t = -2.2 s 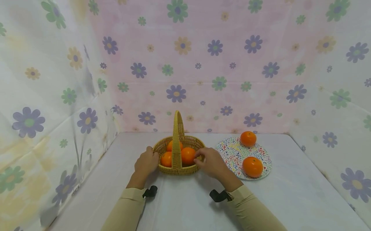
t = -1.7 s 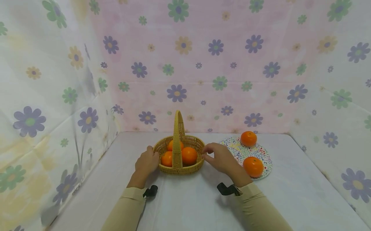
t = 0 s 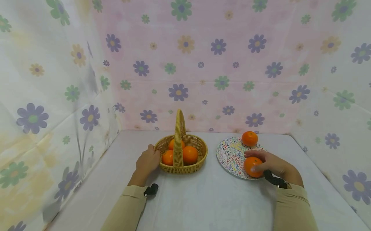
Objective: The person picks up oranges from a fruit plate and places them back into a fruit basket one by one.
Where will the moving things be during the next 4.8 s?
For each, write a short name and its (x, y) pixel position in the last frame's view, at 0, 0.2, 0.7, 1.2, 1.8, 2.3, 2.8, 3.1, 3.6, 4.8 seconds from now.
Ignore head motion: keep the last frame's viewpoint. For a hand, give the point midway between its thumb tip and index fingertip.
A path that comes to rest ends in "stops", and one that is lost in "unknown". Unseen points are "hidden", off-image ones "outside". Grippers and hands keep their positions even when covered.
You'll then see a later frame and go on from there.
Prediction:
orange: (253, 167) (253, 167) (251, 164) (246, 156) (240, 149) (232, 147) (219, 147) (210, 147) (200, 150) (197, 150)
right hand: (244, 161) (243, 163) (242, 159) (238, 152) (232, 146) (225, 144) (213, 144) (204, 144) (196, 147) (192, 149)

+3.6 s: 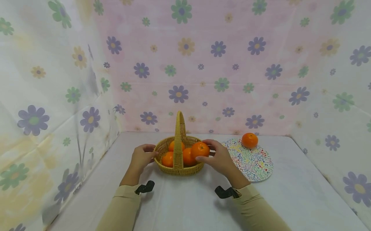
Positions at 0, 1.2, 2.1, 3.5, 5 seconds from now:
orange: (200, 151) (197, 152) (191, 159) stops
right hand: (196, 149) (192, 150) (191, 156) (231, 137) (247, 140)

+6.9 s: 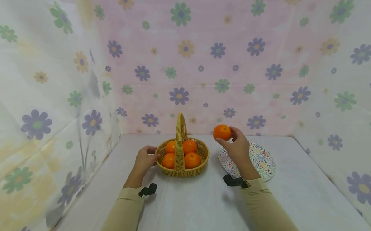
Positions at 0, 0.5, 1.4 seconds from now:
orange: (222, 133) (205, 141) (201, 147)
right hand: (220, 132) (202, 140) (198, 146)

